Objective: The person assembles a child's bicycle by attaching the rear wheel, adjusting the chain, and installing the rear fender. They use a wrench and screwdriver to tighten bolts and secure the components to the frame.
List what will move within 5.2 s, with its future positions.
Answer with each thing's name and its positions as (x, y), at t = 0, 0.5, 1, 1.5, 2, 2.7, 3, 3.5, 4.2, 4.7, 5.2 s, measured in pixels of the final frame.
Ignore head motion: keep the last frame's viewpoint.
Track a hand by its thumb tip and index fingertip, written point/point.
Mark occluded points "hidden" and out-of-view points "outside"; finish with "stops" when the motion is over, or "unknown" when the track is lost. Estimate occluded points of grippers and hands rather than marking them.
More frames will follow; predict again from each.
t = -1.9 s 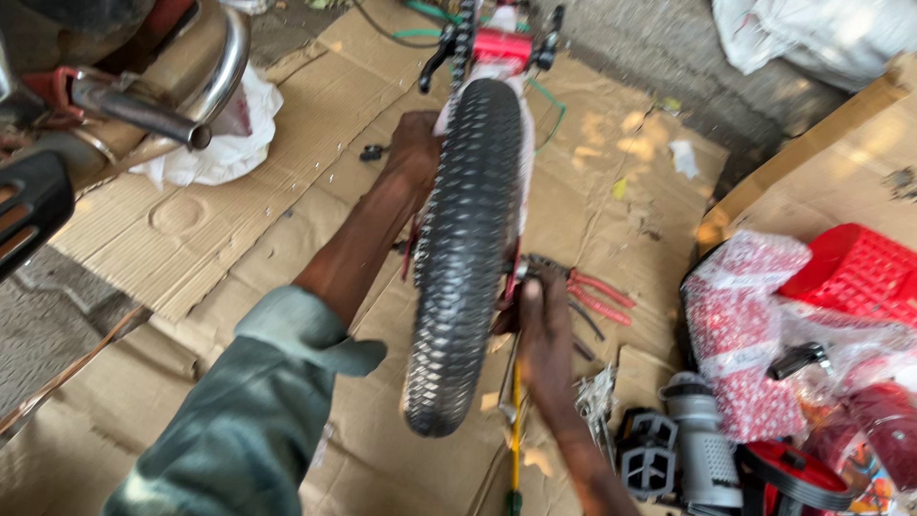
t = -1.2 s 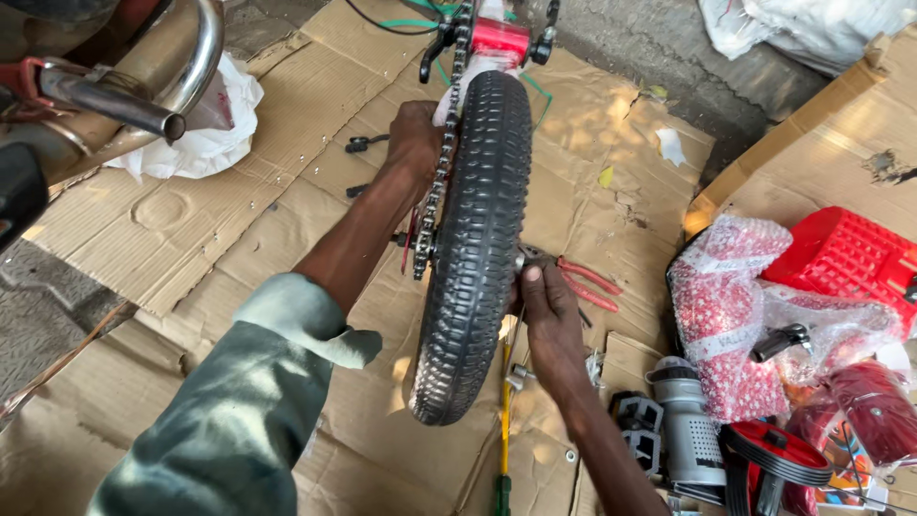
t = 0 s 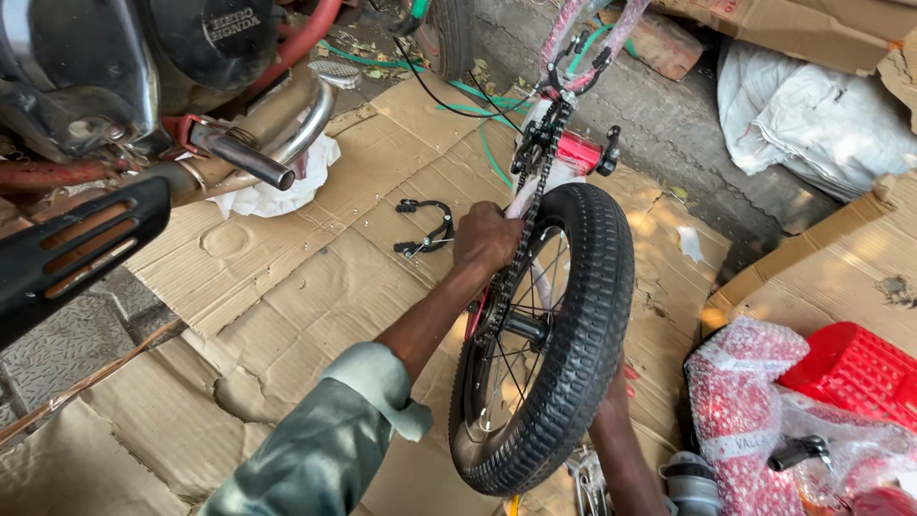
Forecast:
red child's bicycle: (552, 222) (557, 230) (585, 238) (608, 248) (632, 243) (649, 244) (643, 233) (638, 239) (631, 242) (624, 245) (622, 244)
silver offset ring spanner: (600, 435) (635, 453) (683, 463) (825, 359) (859, 333) (843, 335) (848, 343) (616, 457) (543, 357) (609, 262) (602, 258)
left hand: (514, 229)/(501, 235) (511, 235)/(525, 219) (547, 248)/(552, 231) (597, 257)/(583, 233) (632, 260)/(583, 241) (671, 174)/(656, 177) (644, 198)/(646, 200) (658, 211)/(664, 215) (651, 206)/(661, 211) (650, 205)/(645, 212) (666, 240)/(665, 218)
right hand: (569, 338)/(567, 322) (589, 408)/(625, 363) (627, 421)/(669, 367) (735, 345)/(791, 313) (771, 324)/(809, 278) (779, 332)/(813, 284) (771, 322)/(813, 279) (615, 429)/(614, 424) (600, 370)/(587, 364) (647, 335)/(640, 316) (623, 325)/(597, 310)

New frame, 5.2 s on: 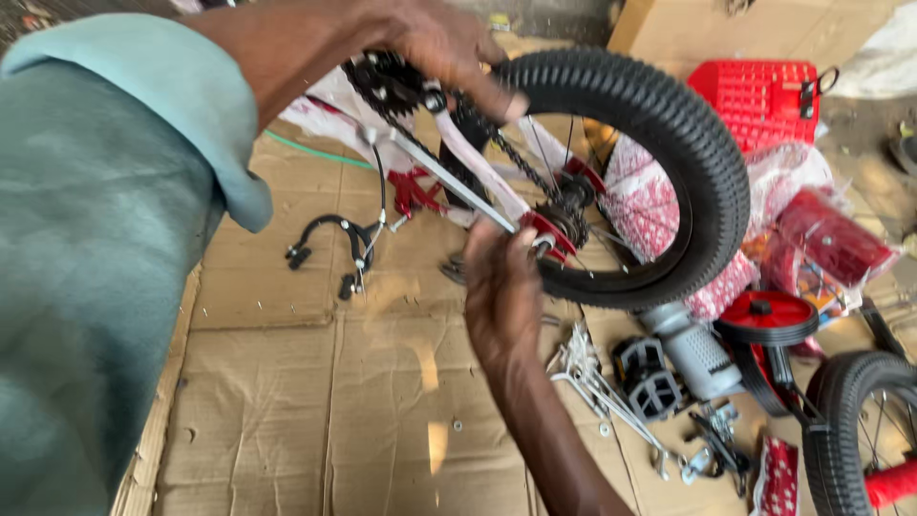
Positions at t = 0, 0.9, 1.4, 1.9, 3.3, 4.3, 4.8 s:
red child's bicycle: (466, 151) (466, 146) (472, 136) (482, 142) (501, 150) stops
silver offset ring spanner: (456, 186) (500, 278) (582, 278) (567, 316) (578, 375) (619, 237) (645, 336)
left hand: (501, 122)/(489, 85) (531, 112)/(501, 78) (529, 65)/(470, 104) (449, 129)/(446, 124) (453, 81)/(471, 130) (451, 82)/(467, 131) (453, 76)/(470, 124)
right hand: (522, 240)/(489, 241) (525, 268)/(510, 275) (552, 241)/(541, 265) (549, 239)/(538, 263) (576, 368)/(561, 357) (654, 245)/(657, 252) (593, 299)/(589, 286)

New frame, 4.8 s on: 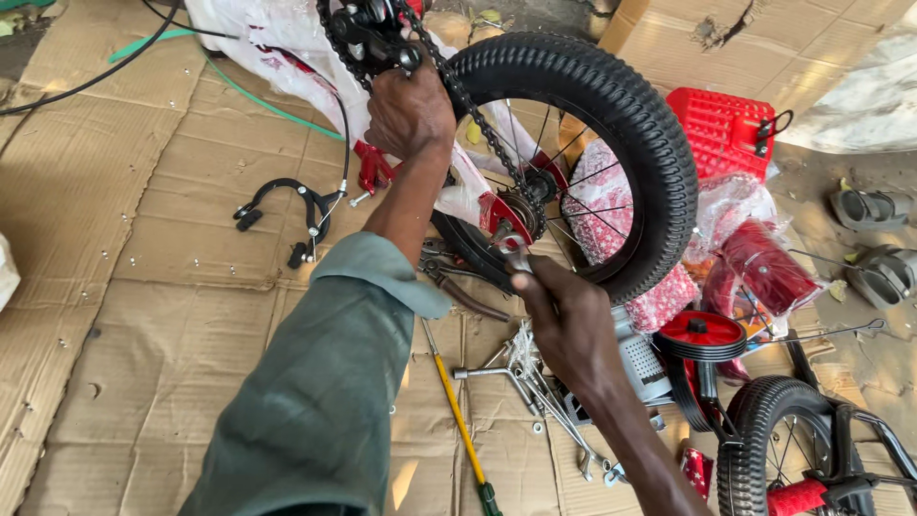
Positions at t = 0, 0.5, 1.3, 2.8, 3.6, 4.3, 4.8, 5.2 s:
red child's bicycle: (458, 122) (463, 135) (461, 136) (444, 122) (441, 108) (448, 88) (453, 105) (447, 109)
silver offset ring spanner: (566, 322) (558, 311) (572, 311) (735, 172) (732, 180) (739, 173) stops
left hand: (421, 41)/(430, 96) (424, 48)/(433, 100) (416, 48)/(431, 102) (461, 118)/(425, 140) outside (376, 34)/outside (375, 25)/(345, 55) outside
right hand: (523, 281)/(522, 270) (520, 257)/(518, 269) (502, 252)/(517, 261) (697, 93)/(699, 108) (697, 99)/(698, 100) (701, 94)/(700, 107) (701, 97)/(706, 98) (697, 98)/(699, 110)

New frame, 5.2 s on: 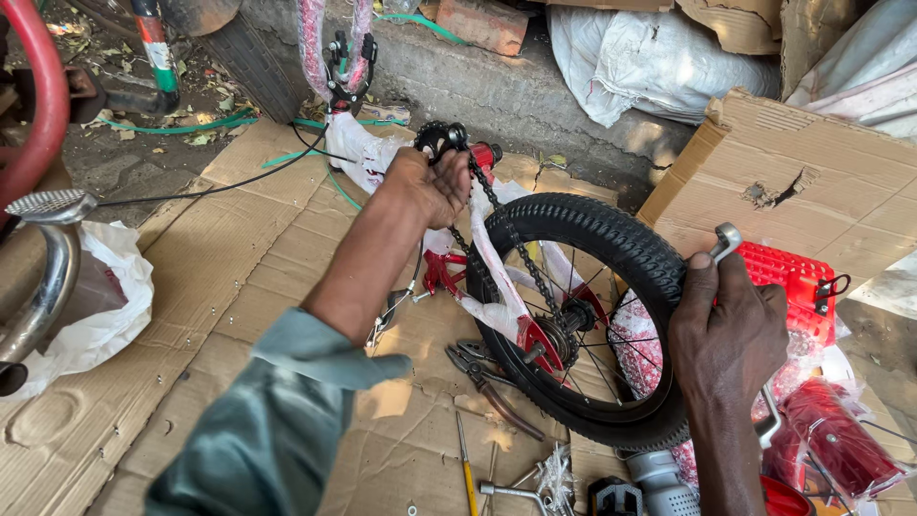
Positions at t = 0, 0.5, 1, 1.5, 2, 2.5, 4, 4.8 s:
red child's bicycle: (487, 244) (494, 246) (505, 250) (502, 257) (499, 255) (498, 252) (496, 244) (412, 266)
silver offset ring spanner: (747, 333) (744, 335) (740, 332) (695, 423) (629, 450) (596, 454) (668, 404) (568, 459)
left hand: (427, 152)/(457, 157) (445, 227)/(470, 262) (485, 208)/(477, 225) (477, 206)/(489, 232) (478, 202)/(483, 229) (474, 207)/(478, 234) (477, 198)/(481, 220) (388, 261)/(404, 230)
right hand: (700, 261)/(709, 270) (698, 261)/(706, 272) (696, 260)/(702, 263) (655, 367)/(648, 364) (541, 378)/(549, 401) (514, 372)/(541, 409) (647, 434)/(640, 424) (466, 481)/(530, 446)

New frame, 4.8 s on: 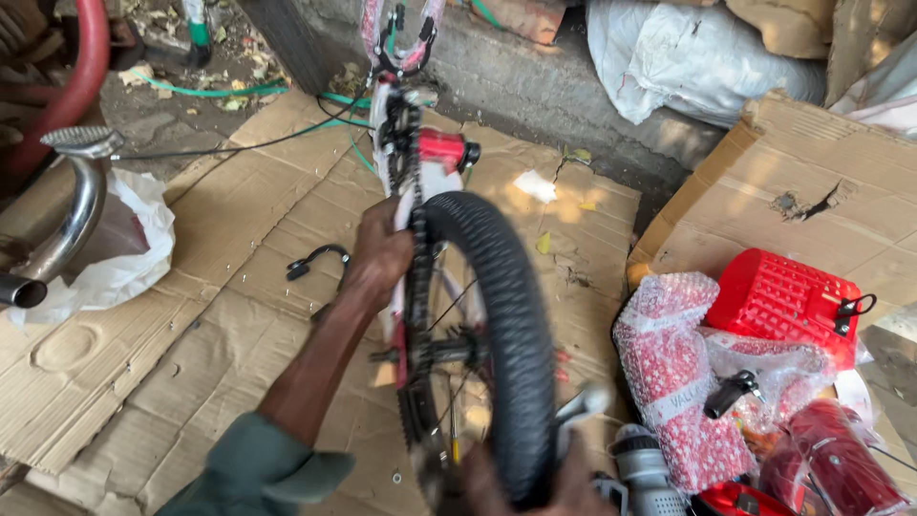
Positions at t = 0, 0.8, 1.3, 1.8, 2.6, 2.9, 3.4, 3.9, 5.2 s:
red child's bicycle: (437, 236) (404, 242) (397, 238) (367, 228) (388, 229) (390, 231) (385, 226) (399, 228) (397, 227)
silver offset ring spanner: (570, 430) (517, 464) (496, 443) (451, 426) (482, 459) (475, 446) (469, 435) (520, 333) (514, 416)
left hand: (414, 233)/(432, 205) (375, 248)/(377, 233) (366, 251)/(373, 238) (365, 243)/(366, 237) (353, 241)/(366, 221) (363, 240)/(371, 226) stops
right hand: (471, 438)/(534, 416) (516, 400)/(505, 382) (473, 369)/(454, 359) (440, 360)/(436, 350) (477, 358)/(456, 385) (452, 355)/(437, 374) (468, 408)/(477, 381) (506, 334)/(513, 296) (494, 356)/(491, 351)

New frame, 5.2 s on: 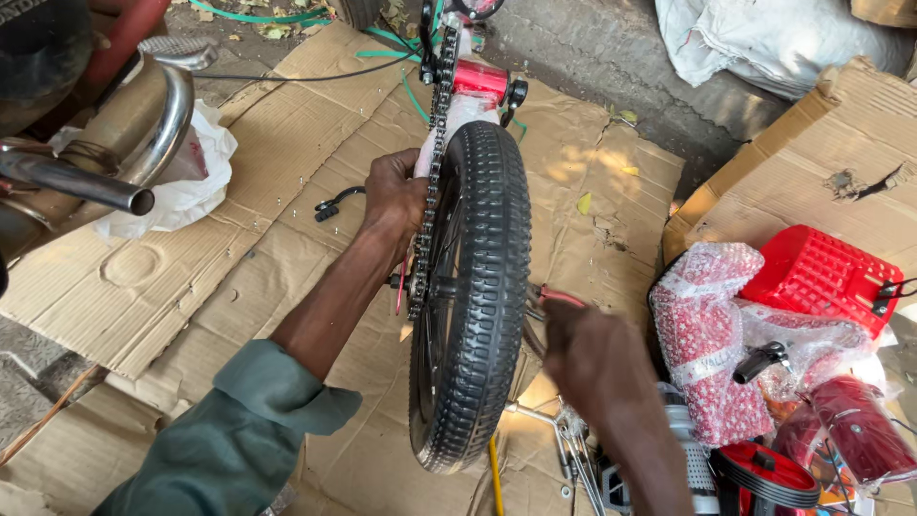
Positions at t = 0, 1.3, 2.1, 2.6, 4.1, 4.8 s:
red child's bicycle: (466, 172) (464, 181) (464, 180) (460, 167) (497, 203) (531, 182)
silver offset ring spanner: (580, 365) (529, 400) (539, 376) (524, 384) hidden hidden
left hand: (424, 180)/(443, 163) (429, 182)/(443, 169) (428, 181)/(442, 168) (428, 175)/(440, 168) (447, 182)/(461, 165) (493, 175)/(500, 168)
right hand: (568, 307)/(560, 303) (532, 317)/(511, 327) (518, 308)/(497, 313) (527, 297)/(509, 324) (519, 346)/(518, 327) (627, 285)/(608, 297)

